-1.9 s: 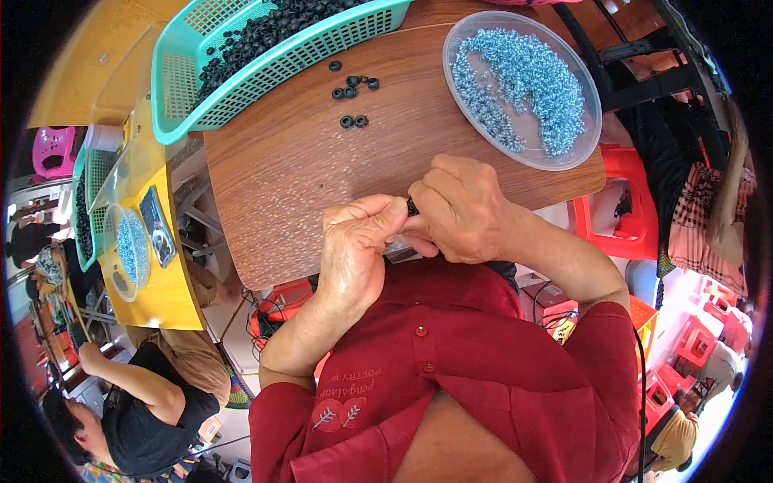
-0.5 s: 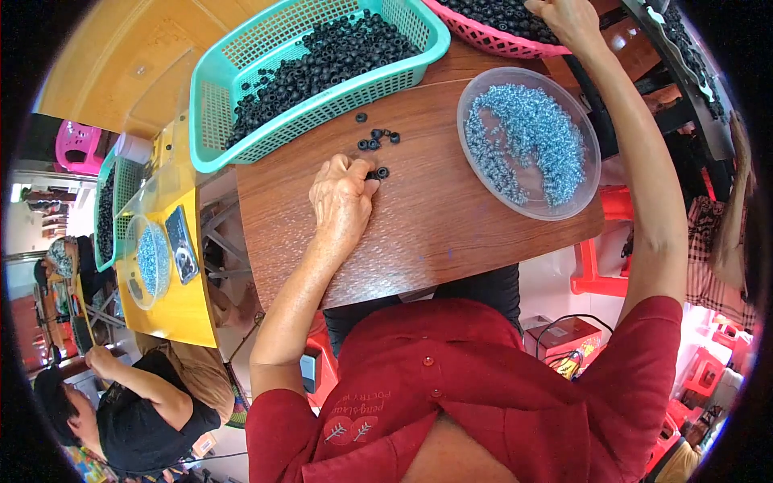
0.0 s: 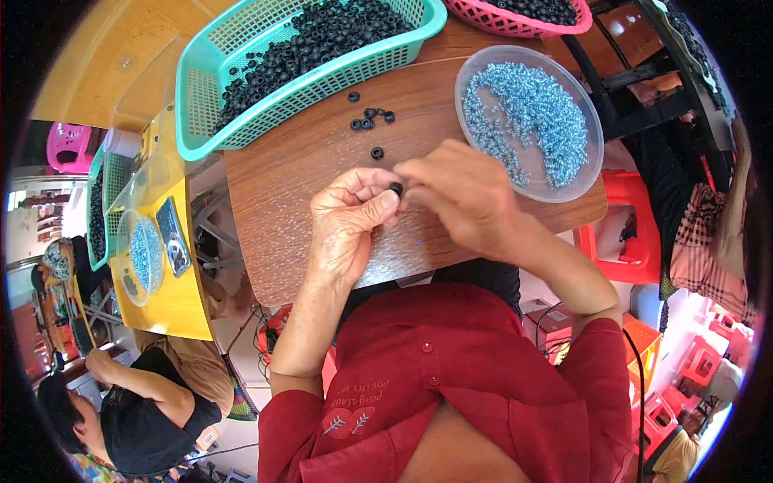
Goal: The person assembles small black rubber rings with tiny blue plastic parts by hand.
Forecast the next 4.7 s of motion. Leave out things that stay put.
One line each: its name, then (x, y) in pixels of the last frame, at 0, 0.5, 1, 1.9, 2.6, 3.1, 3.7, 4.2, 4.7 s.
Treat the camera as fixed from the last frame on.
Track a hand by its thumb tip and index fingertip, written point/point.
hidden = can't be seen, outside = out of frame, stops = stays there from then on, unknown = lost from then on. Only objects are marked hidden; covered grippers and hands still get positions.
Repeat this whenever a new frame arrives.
black rubber ring: (395, 190) (422, 207) (449, 215) (439, 209) (436, 210) (431, 222) (393, 215) (368, 211) (359, 193)
left hand: (391, 197)/(390, 181) (406, 206)/(412, 191) (434, 224)/(435, 205) (430, 218)/(431, 203) (426, 216)/(428, 202) (425, 227)/(423, 203) (402, 217)/(401, 203) (373, 213)/(373, 199) (366, 195)/(365, 185)
right hand: (421, 189)/(406, 170) (433, 211)/(430, 199) (455, 217)/(461, 209) (499, 110)/(495, 105) (507, 135)/(506, 128) (451, 222)/(445, 209) (430, 235)/(410, 212) (391, 110)/(389, 97) (384, 119)/(381, 111)

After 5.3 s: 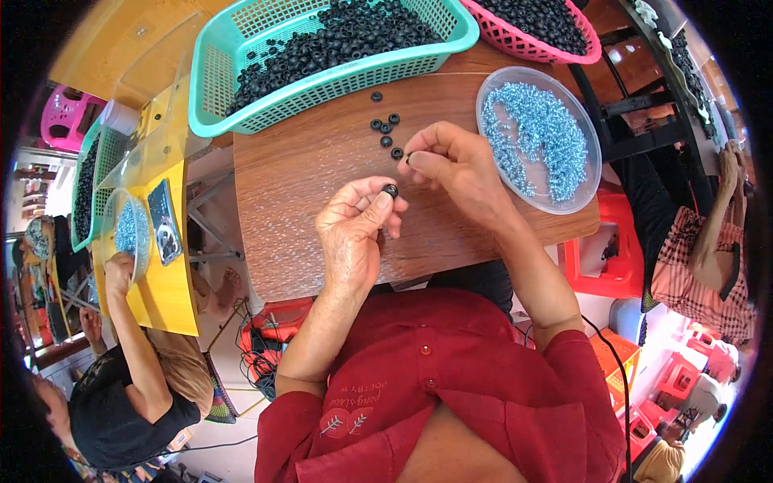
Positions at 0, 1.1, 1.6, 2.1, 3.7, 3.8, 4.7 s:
black rubber ring: (390, 191) (428, 211) (431, 217) hidden (460, 189) (472, 173) hidden
black rubber ring: (396, 153) (396, 153) (396, 153) (396, 153) (396, 153) (396, 153) (412, 185)
small black rubber insert: (408, 158) (434, 205) hidden hidden hidden hidden hidden
left hand: (385, 197)/(385, 184) (422, 216)/(419, 199) (423, 219)/(424, 205) (431, 222)/(432, 211) (410, 192)/(409, 187) (402, 186)/(396, 173) (415, 193)/(409, 179)
right hand: (411, 163)/(410, 157) (442, 211)/(439, 203) (450, 219)/(445, 209) (450, 225)/(436, 214) (457, 200)/(468, 179) (465, 189)/(475, 166) (524, 119)/(519, 115)

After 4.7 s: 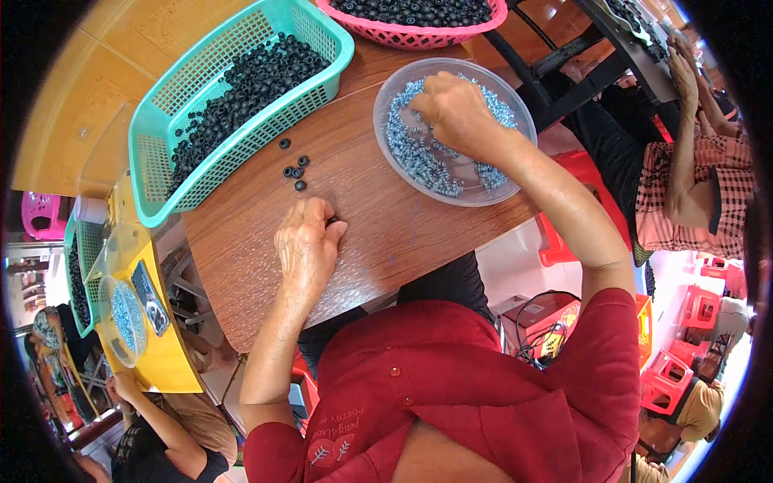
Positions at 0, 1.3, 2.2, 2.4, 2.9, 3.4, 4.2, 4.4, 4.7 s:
black rubber ring: (332, 221) (341, 242) (302, 248) (301, 248) (303, 233) (300, 219) (307, 216) (305, 214) (302, 212)
black rubber ring: (303, 161) (303, 161) (303, 161) (303, 164) (314, 178) stops
left hand: (338, 228)/(326, 217) (340, 244)/(339, 228) (301, 249)/(307, 238) (300, 249)/(306, 238) (300, 234)/(307, 224) (299, 220)/(309, 210) (309, 221)/(320, 211) (307, 219)/(319, 210) (304, 215)/(318, 207)
right hand: (431, 117)/(423, 114) (360, 241)/(364, 234) (315, 161)/(306, 150) (317, 168)/(303, 161) (312, 167)/(294, 161) (248, 79)/(246, 77) (226, 82)/(226, 82) (221, 74)/(220, 77) (231, 67)/(229, 70)

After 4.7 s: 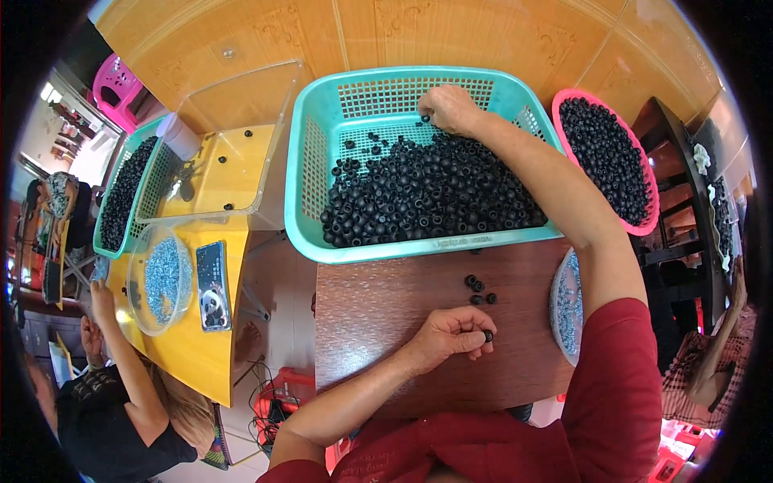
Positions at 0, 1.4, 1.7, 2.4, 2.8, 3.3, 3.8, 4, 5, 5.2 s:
black rubber ring: (488, 336) (492, 354) (504, 395) (520, 405) (522, 402) (524, 398) (527, 393) (524, 397) (527, 405) (528, 406)
small black rubber insert: (425, 118) (511, 355) (519, 393) hidden hidden hidden hidden hidden hidden hidden
left hand: (484, 337)/(492, 331) (488, 362)/(494, 347) (501, 403)/(505, 382) (515, 407)/(518, 390) (518, 403)/(518, 390) (522, 403)/(520, 394) (520, 397)/(527, 398) (521, 403)/(523, 403) (518, 409)/(524, 399) (518, 411)/(523, 401)
right hand: (433, 115)/(429, 117) (514, 362)/(515, 347) (520, 402)/(525, 391) (531, 406)/(537, 406) (526, 405)/(531, 402) (518, 412)/(537, 396) (515, 398)/(535, 386) (513, 403)/(530, 395) (523, 418)/(537, 399) (532, 416)/(533, 399)

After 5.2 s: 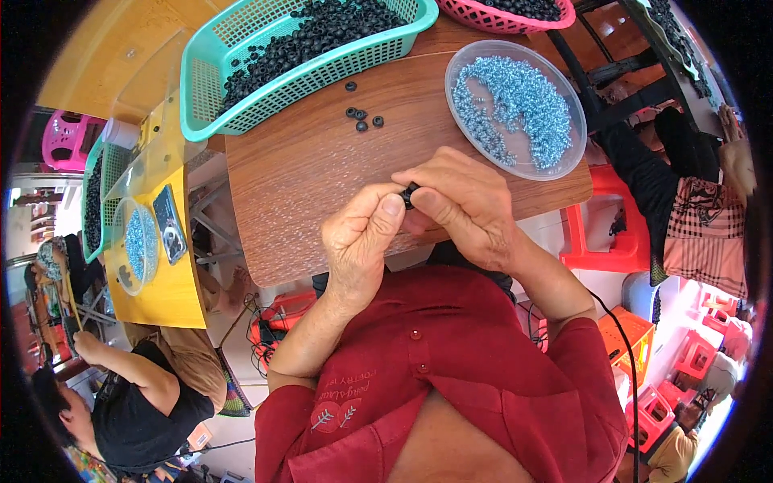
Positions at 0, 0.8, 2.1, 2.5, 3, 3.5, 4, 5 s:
black rubber ring: (409, 194) (410, 203) (416, 208) (491, 82) hidden hidden hidden hidden
black rubber ring: (350, 86) (350, 86) (350, 86) (350, 86) (352, 87) (359, 109) hidden hidden
black rubber ring: (350, 112) (350, 112) (350, 112) (350, 112) (350, 112) (350, 112) (360, 116) (385, 127)
left hand: (392, 199)/(412, 196) (390, 195)/(413, 214) (395, 200)/(413, 218) (347, 161)/(346, 146) (326, 114)/(347, 81) (341, 130)/(356, 102) (374, 128)/(370, 119) (395, 139)/(386, 125)
right hand: (416, 204)/(409, 181) (404, 229)/(401, 176) (406, 230)/(409, 190) (477, 97)/(482, 80) outside (419, 107)/(414, 91) (432, 147)/(430, 132) (439, 186)/(439, 173)

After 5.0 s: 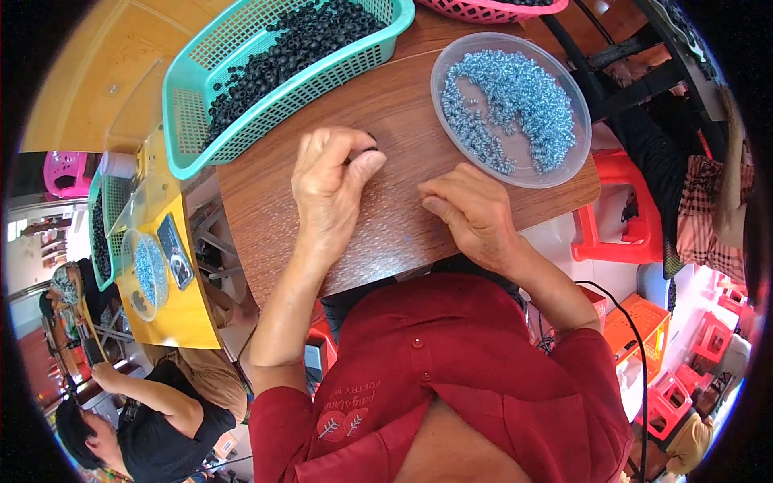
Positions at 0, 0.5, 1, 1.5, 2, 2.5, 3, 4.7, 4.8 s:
black rubber ring: (366, 147) (407, 190) (408, 190) (416, 196) (406, 198) (388, 192) (403, 195) (413, 202) (411, 203)
left hand: (377, 160)/(366, 146) (402, 198)/(394, 181) (397, 198)/(401, 179) (400, 207)/(411, 186) (398, 207)/(402, 190) (380, 196)/(388, 190) (387, 195)/(402, 194) (396, 200)/(412, 200) (395, 200)/(412, 201)
right hand: (430, 204)/(428, 191) (418, 196)/(414, 185) (423, 199)/(416, 175) (422, 199)/(416, 184) (416, 199)/(411, 190) (418, 208)/(422, 200) (489, 181)/(487, 174) (533, 151)/(527, 144) (538, 148)/(530, 142)

